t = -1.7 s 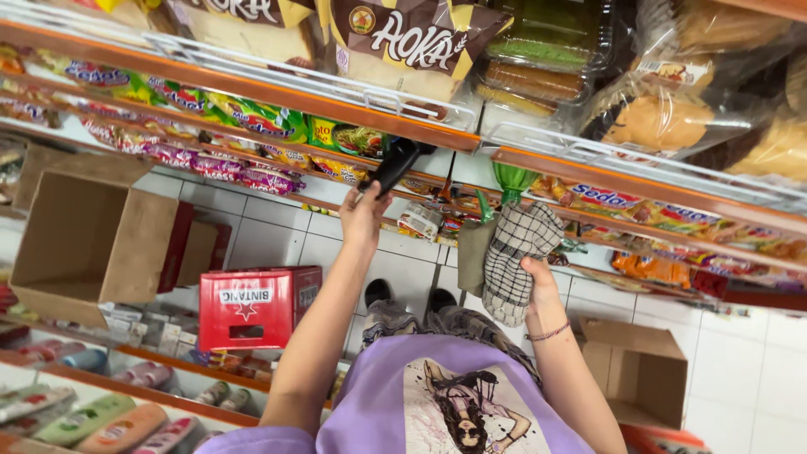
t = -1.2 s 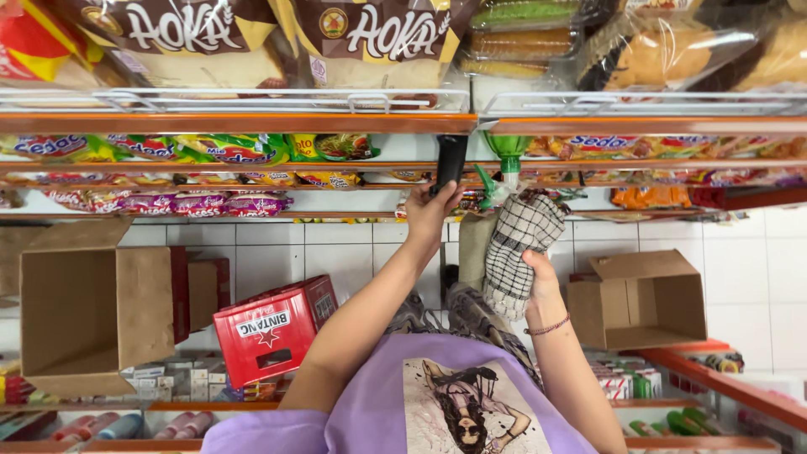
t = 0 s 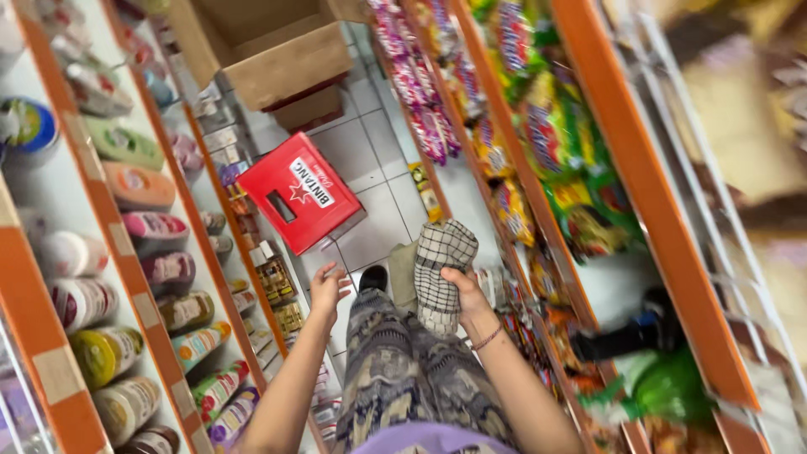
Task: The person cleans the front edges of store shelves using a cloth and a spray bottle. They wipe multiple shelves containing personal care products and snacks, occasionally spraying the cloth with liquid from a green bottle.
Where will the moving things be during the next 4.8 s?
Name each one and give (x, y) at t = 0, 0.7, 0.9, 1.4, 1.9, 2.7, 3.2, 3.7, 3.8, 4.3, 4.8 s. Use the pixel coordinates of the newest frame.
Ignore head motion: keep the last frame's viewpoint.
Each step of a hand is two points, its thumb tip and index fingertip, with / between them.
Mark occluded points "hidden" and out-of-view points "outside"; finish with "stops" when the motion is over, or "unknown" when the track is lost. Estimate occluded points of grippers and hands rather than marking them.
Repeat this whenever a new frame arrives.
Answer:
checked and olive cloth bundle: (436, 274) (411, 263) (414, 260) (427, 269) (440, 291) (467, 342) (465, 357) (465, 359) (465, 358) (468, 365) (452, 365)
red Bintang crate: (300, 193) (300, 193) (300, 193) (330, 193) (352, 225) (390, 305) (409, 344) (411, 361) (410, 361) (417, 368) (417, 403)
left hand: (342, 269)/(336, 260) (334, 254)/(320, 272) (333, 243)/(336, 257) (343, 246)/(313, 240) (363, 278)/(331, 263) (389, 360)/(358, 337) (409, 404)/(376, 380) (403, 410)/(369, 383) (395, 384)/(364, 357) (398, 349)/(399, 326) (427, 375)/(415, 360)
right hand: (445, 271)/(435, 253) (416, 258)/(411, 251) (418, 254)/(414, 249) (428, 265)/(427, 259) (442, 286)/(438, 280) (467, 337)/(460, 325) (466, 357)/(458, 346) (466, 356)/(459, 346) (466, 358)/(460, 348) (469, 362)/(463, 352) (451, 364)/(447, 350)

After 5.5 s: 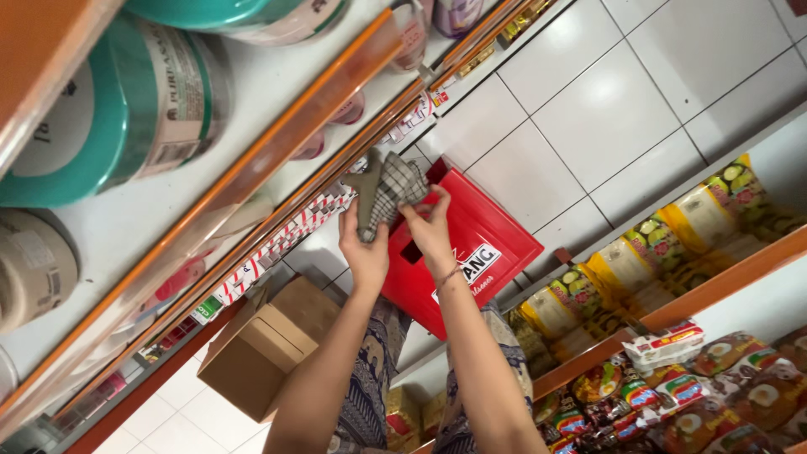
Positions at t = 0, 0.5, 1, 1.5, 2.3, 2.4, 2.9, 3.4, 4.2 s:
checked and olive cloth bundle: (383, 190) (378, 178) (379, 167) (377, 166) (378, 158) (374, 160) (391, 155) (376, 157) (376, 157)
left hand: (383, 224)/(361, 197) (381, 224)/(381, 198) (378, 224)/(372, 181) (398, 203)/(374, 166) (402, 208)/(376, 169) (403, 209)/(376, 167) (402, 209)/(378, 166) (400, 213)/(386, 172) (684, 447)/(742, 416)
right hand: (404, 207)/(426, 185) (378, 177)/(378, 162) (377, 171)/(392, 156) (380, 172)/(394, 148) (381, 170)/(399, 143) (379, 168)/(393, 138) (385, 168)/(399, 148) (408, 174)/(435, 165) outside

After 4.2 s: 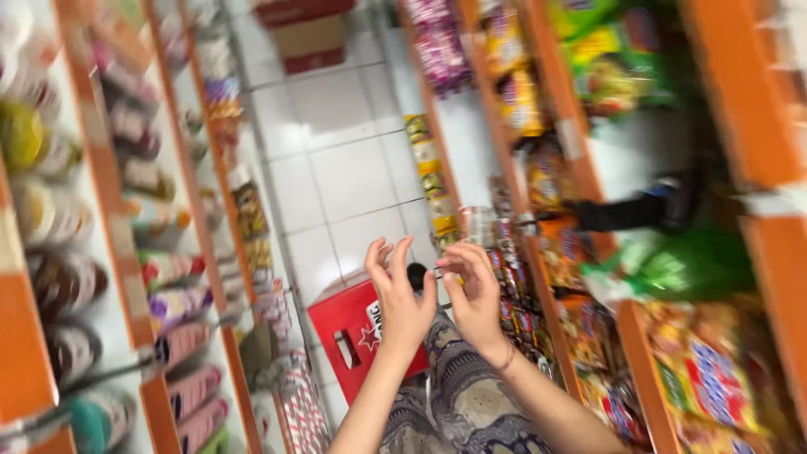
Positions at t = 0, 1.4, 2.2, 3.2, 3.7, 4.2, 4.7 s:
black barcode scanner: (643, 209) (550, 209) (306, 436) outside (284, 315) (311, 276) (311, 280)
green spray bottle: (675, 267) (652, 272) (313, 436) outside (280, 370) (300, 319) (302, 319)
red Bintang crate: (357, 335) (357, 335) (357, 335) (357, 335) (361, 379) (375, 345) (405, 364)
left hand: (430, 272)/(407, 239) (483, 238)/(487, 229) outside outside (289, 373)/(287, 370) (344, 336)/(327, 316) (377, 348)/(375, 329)
right hand: (444, 274)/(446, 251) (576, 340)/(602, 316) (362, 391)/(349, 369) outside/(256, 422) (290, 329)/(291, 306) (316, 288)/(315, 269) (317, 293)/(315, 274)

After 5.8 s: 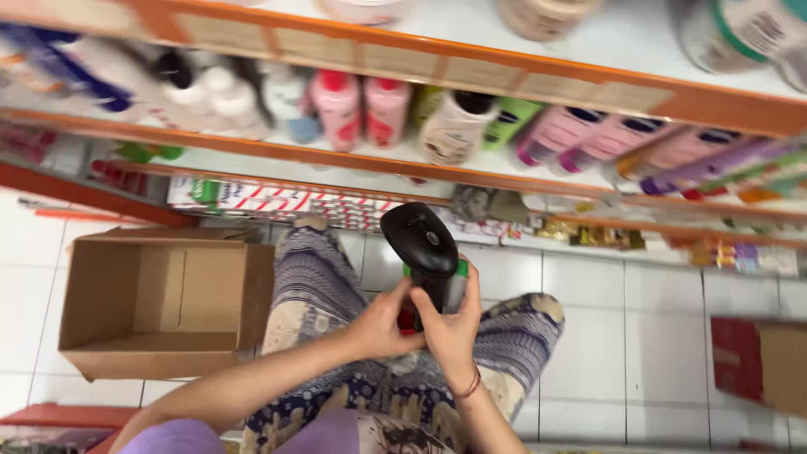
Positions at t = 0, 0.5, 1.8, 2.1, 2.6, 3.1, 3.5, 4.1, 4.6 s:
black barcode scanner: (426, 259) (270, 223) (283, 152) (241, 166) stops
green spray bottle: (456, 270) (355, 250) (335, 246) (336, 244) (231, 259) (23, 280) outside (23, 196) (146, 217)
left hand: (428, 336)/(425, 274) (301, 259)/(290, 246) (326, 165)/(313, 167) (297, 181)/(276, 183) (239, 281)/(213, 249) outside outside outside (53, 110)/(53, 100)
right hand: (416, 289)/(447, 257) (372, 252)/(379, 232) (352, 249)/(360, 229) (357, 243)/(361, 222) (214, 283)/(217, 222) (79, 330)/(66, 216) (31, 272)/(24, 175) (68, 243)/(91, 146) (166, 257)/(194, 168)

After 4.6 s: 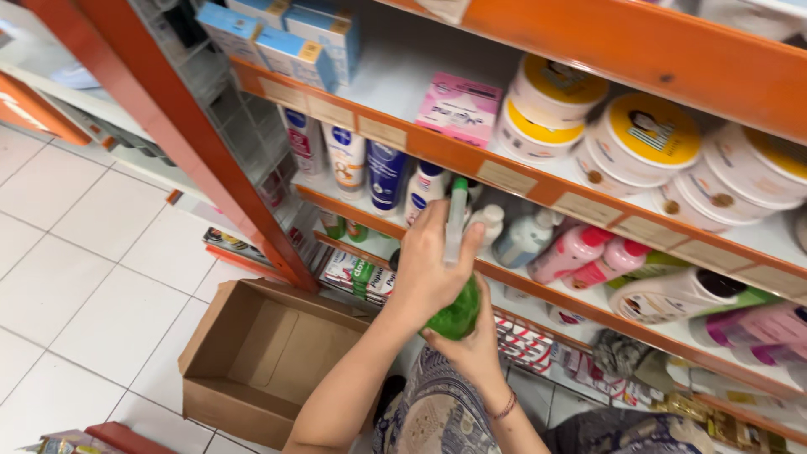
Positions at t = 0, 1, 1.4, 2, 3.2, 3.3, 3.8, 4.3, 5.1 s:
green spray bottle: (454, 300) (683, 407) outside outside (600, 422) (591, 415) (533, 374) (491, 349) (442, 331)
left hand: (480, 225)/(460, 213) (799, 356)/(755, 322) outside outside (653, 368)/(632, 360) (638, 358)/(621, 349) (557, 314)/(542, 313) (500, 289)/(489, 290) (430, 272)/(426, 273)
right hand: (426, 331)/(467, 268) (615, 409)/(666, 367) (696, 450)/(769, 425) outside (572, 436)/(611, 411) (562, 430)/(602, 401) (513, 401)/(550, 362) (477, 384)/(511, 335) (437, 366)/(461, 310)

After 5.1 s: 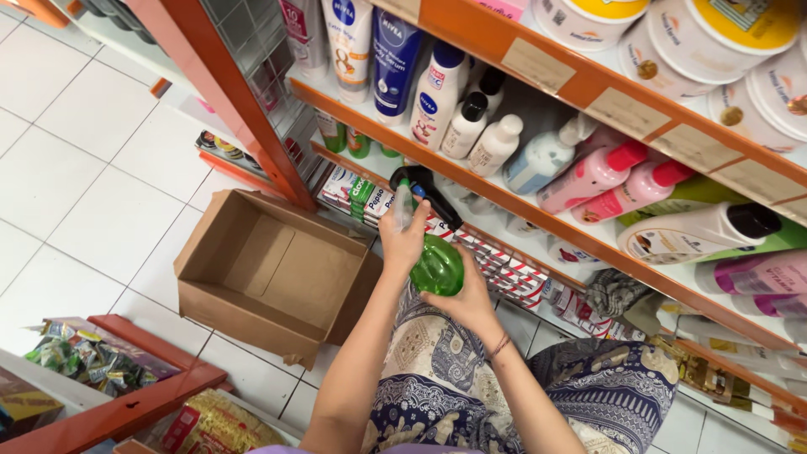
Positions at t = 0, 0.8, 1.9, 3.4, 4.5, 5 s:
green spray bottle: (432, 262) (384, 253) (791, 330) (619, 210) (371, 160) (411, 237)
left hand: (427, 201)/(422, 203) (354, 197)/(355, 204) outside (743, 90)/(696, 76) (335, 10)/(328, 6) (391, 179)/(381, 151)
right hand: (424, 296)/(454, 244) (385, 291)/(400, 227) (670, 304)/(769, 275) (544, 246)/(633, 159) (359, 220)/(384, 96) (396, 283)/(419, 201)

